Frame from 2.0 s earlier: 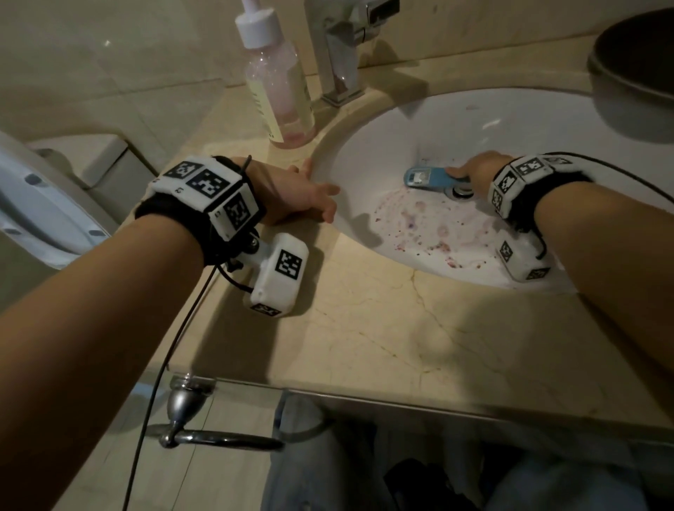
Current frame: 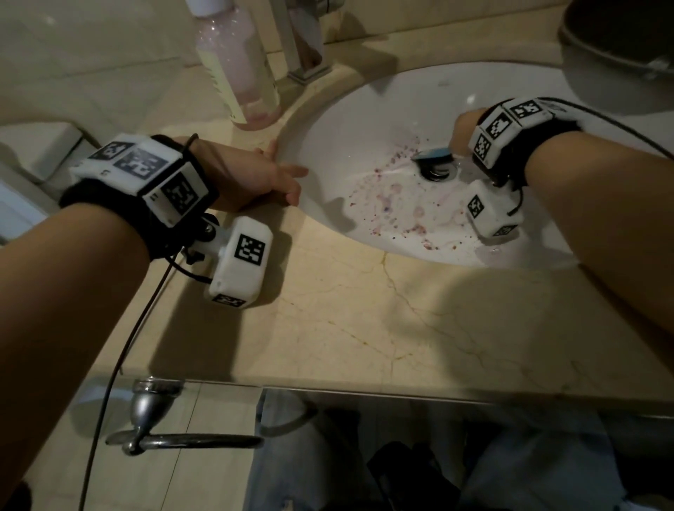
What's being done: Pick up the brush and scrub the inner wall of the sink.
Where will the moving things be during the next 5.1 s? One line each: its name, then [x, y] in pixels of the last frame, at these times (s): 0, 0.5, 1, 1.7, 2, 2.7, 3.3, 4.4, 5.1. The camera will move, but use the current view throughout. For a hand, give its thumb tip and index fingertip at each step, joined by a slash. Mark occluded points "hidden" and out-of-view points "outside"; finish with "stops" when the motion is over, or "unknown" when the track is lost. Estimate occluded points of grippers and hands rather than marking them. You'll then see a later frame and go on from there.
blue scrub brush: hidden [419, 158] [429, 156] [394, 175] [429, 152] [431, 158] [426, 160] [389, 188] [386, 175]

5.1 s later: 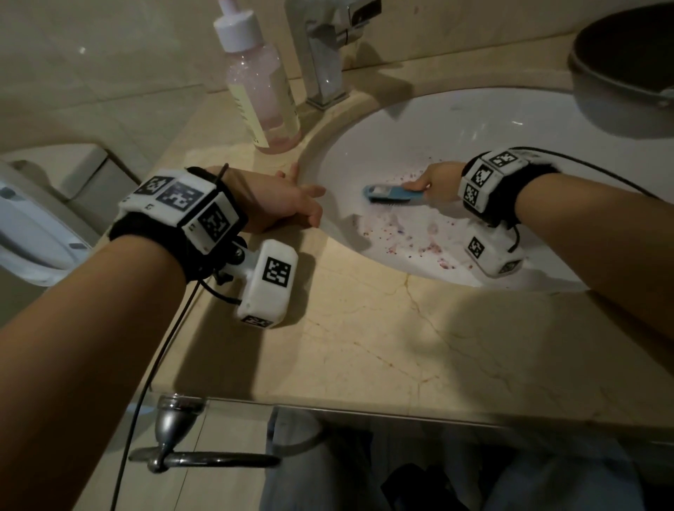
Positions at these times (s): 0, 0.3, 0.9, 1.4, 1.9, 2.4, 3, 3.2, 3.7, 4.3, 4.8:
blue scrub brush: [401, 194] [402, 215] [405, 233] [411, 228] [411, 210] [414, 210] [425, 227] [430, 240] [420, 219] [417, 229] [409, 241]
left hand: [315, 222]/[327, 186] [315, 221]/[326, 186] [315, 222]/[326, 187] [315, 222]/[328, 188] [315, 223]/[327, 187] [316, 224]/[327, 188] [314, 222]/[327, 187] [314, 222]/[327, 187] [309, 163]/[326, 163] [305, 151]/[324, 172] [307, 161]/[322, 173]
right hand: [426, 195]/[405, 189] [430, 205]/[401, 207] [436, 219]/[401, 222] [441, 217]/[410, 220] [439, 201]/[409, 202] [439, 196]/[411, 205] [454, 215]/[420, 222] [458, 222]/[427, 229] [449, 210]/[418, 213] [443, 216]/[412, 222] [436, 230]/[404, 231]

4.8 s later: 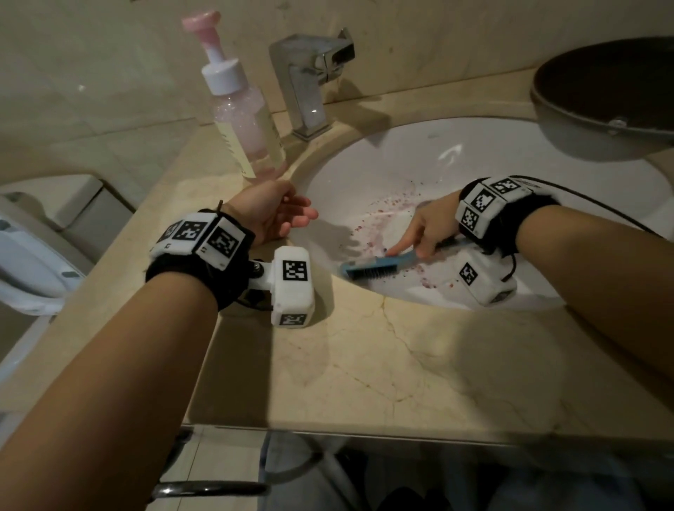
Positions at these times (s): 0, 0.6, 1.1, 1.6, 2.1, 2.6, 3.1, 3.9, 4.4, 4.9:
blue scrub brush: [393, 261] [380, 228] [370, 227] [381, 211] [395, 234] [405, 236] [405, 227] [398, 250] [399, 210] [397, 215]
right hand: [418, 251]/[388, 253] [389, 232]/[386, 233] [387, 228]/[377, 228] [406, 212]/[379, 207] [421, 230]/[397, 232] [435, 234]/[403, 235] [434, 223]/[404, 226] [426, 240]/[393, 244] [416, 224]/[417, 211] [416, 223]/[411, 213]

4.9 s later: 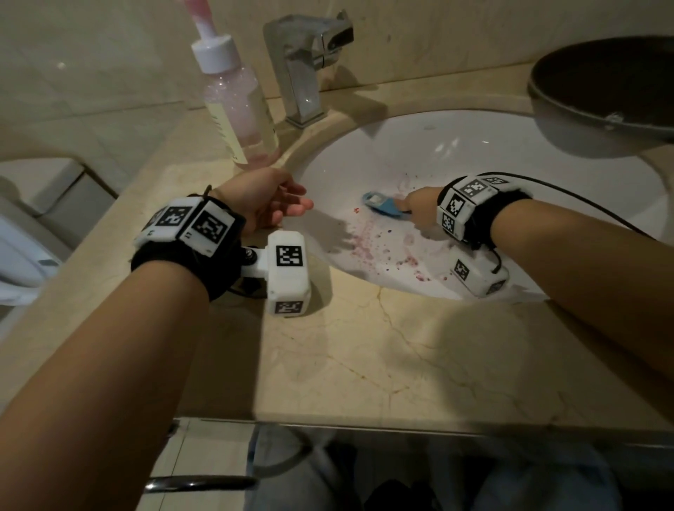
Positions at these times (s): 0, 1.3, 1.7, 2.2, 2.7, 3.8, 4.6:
blue scrub brush: [391, 208] [409, 197] [375, 241] [408, 250] [413, 249] [416, 234] [417, 227]
right hand: [410, 216]/[405, 206] [431, 212]/[427, 202] [401, 244]/[369, 237] [443, 244]/[406, 244] [447, 243]/[408, 243] [454, 231]/[416, 231] [453, 218]/[420, 223]

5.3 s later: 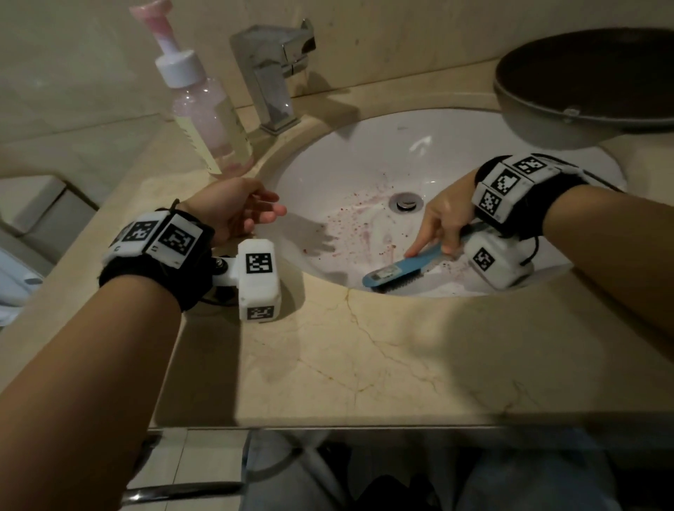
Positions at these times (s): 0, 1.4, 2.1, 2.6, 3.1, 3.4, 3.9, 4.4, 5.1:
blue scrub brush: [414, 263] [412, 249] [429, 245] [398, 250] [408, 238] [415, 244] [403, 212] [422, 254] [390, 175]
right hand: [448, 253]/[409, 259] [442, 230]/[407, 244] [463, 224]/[429, 236] [431, 232]/[395, 241] [441, 221]/[406, 230] [449, 227]/[413, 237] [429, 203]/[403, 202] [457, 236]/[422, 247] [409, 165]/[393, 164]

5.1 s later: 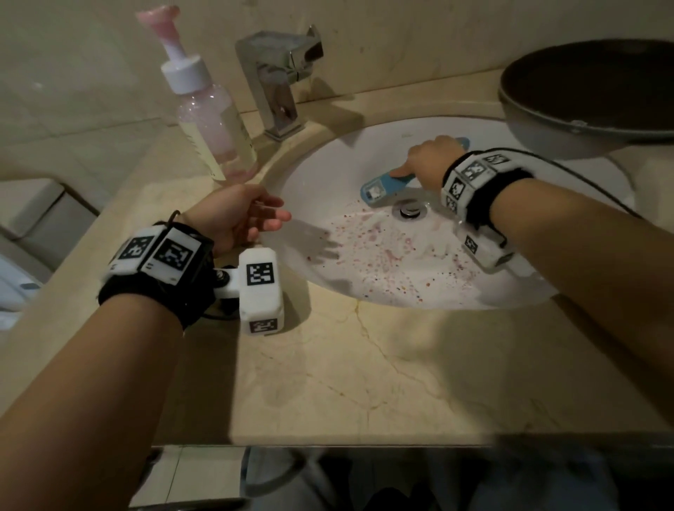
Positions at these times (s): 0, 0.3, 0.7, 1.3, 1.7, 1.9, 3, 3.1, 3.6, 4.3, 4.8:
blue scrub brush: [395, 182] [449, 183] [404, 188] [404, 182] [432, 172] [392, 163] [444, 258] [439, 242] [440, 226] [461, 254] [459, 264]
right hand: [414, 173]/[398, 171] [465, 184]/[466, 169] [416, 191]/[412, 181] [417, 179]/[421, 173] [439, 154]/[445, 152] [410, 156]/[402, 148] [480, 230]/[451, 238] [475, 224]/[450, 229] [469, 207]/[446, 215] [500, 221]/[466, 236] [493, 225]/[464, 246]

